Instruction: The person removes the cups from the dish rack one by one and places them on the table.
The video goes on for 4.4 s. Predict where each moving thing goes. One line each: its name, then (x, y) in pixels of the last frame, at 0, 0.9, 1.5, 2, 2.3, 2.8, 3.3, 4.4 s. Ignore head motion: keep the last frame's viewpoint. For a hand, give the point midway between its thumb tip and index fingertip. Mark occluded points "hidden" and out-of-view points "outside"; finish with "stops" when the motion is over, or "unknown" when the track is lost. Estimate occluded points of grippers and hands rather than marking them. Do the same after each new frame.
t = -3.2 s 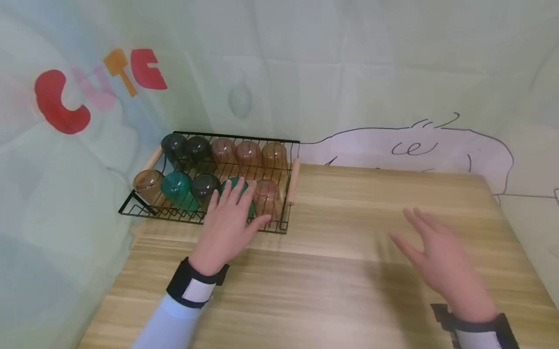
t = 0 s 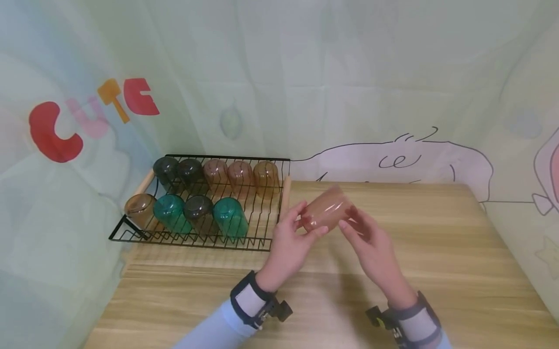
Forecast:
translucent pink cup: (327, 210) (328, 214) (379, 195) (421, 192) (440, 192) (454, 194) (462, 196) (458, 191)
left hand: (305, 211) (313, 224) (279, 203) (263, 208) (260, 209) (264, 214) (269, 216) (270, 216)
right hand: (333, 213) (323, 210) (373, 193) (414, 188) (432, 186) (447, 186) (454, 189) (455, 186)

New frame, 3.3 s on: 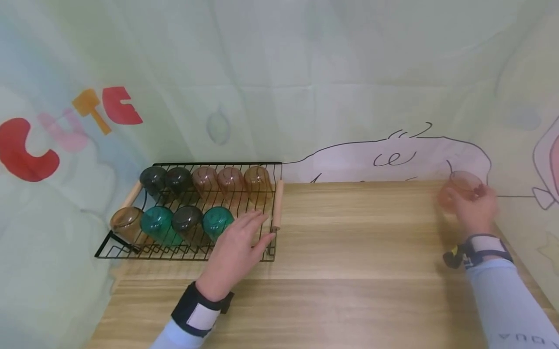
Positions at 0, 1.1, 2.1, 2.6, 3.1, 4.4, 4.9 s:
translucent teal cup: (218, 223) (218, 223) (218, 223) (218, 223) (220, 232) (242, 209) (272, 215)
left hand: (261, 224) (262, 224) (236, 210) (234, 214) (225, 218) (237, 195) (258, 200)
right hand: (451, 185) (451, 182) (391, 197) (363, 225) (356, 232) (362, 227) (357, 222)

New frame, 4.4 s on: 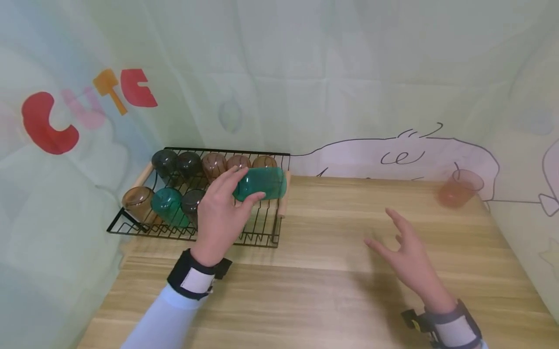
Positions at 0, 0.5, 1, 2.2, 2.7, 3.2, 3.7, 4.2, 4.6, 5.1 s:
translucent teal cup: (259, 184) (288, 192) (313, 198) (330, 205) (331, 208) (333, 208) (343, 203) (373, 189) (400, 180) (416, 180)
left hand: (246, 182) (267, 188) (286, 194) (309, 210) (313, 216) (313, 216) (301, 207) (278, 199) (262, 200) (256, 204)
right hand: (366, 221) (361, 216) (345, 210) (330, 202) (325, 205) (326, 205) (336, 199) (365, 186) (391, 177) (404, 175)

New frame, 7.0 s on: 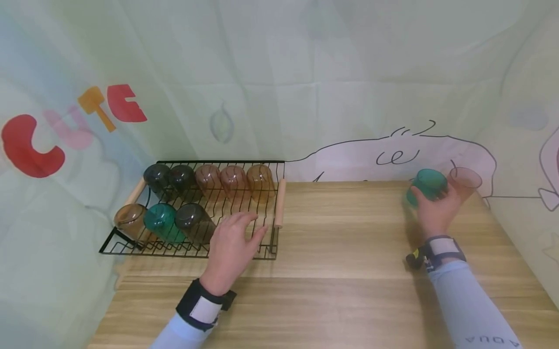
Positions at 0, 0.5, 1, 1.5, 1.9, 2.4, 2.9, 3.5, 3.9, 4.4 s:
translucent dark grey cup: (195, 223) (195, 223) (195, 223) (195, 223) (195, 223) (195, 223) (205, 227) (212, 222) (232, 211) (253, 208)
left hand: (252, 221) (252, 220) (243, 213) (221, 206) (213, 207) (204, 210) (201, 214) (204, 208) (217, 196) (238, 189)
right hand: (416, 182) (418, 183) (419, 184) (388, 191) (352, 217) (346, 224) (344, 227) (344, 225) stops

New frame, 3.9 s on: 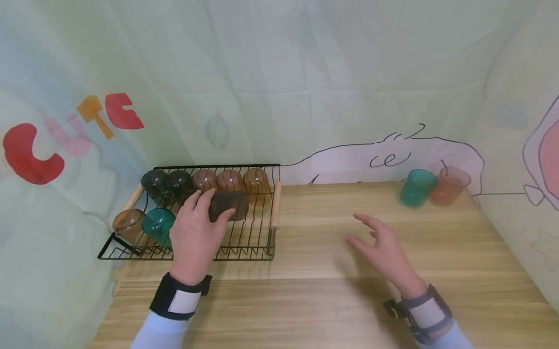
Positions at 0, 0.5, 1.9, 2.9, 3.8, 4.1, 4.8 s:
translucent dark grey cup: (227, 206) (248, 194) (306, 209) (330, 208) (349, 196) (371, 186) (385, 187)
left hand: (214, 199) (234, 192) (289, 208) (303, 220) (286, 217) (270, 215) (253, 220)
right hand: (338, 223) (337, 221) (316, 216) (322, 203) (336, 194) (357, 184) (373, 184)

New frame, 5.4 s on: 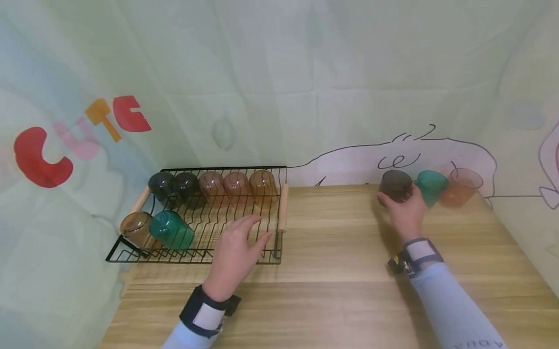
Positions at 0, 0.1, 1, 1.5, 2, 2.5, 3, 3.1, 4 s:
left hand: (257, 224) (256, 225) (255, 226) (251, 223) (227, 213) (186, 208) (176, 209) (175, 210) (168, 213)
right hand: (383, 187) (382, 187) (384, 188) (385, 189) (391, 191) (383, 196) (350, 223) (347, 228) (342, 232)

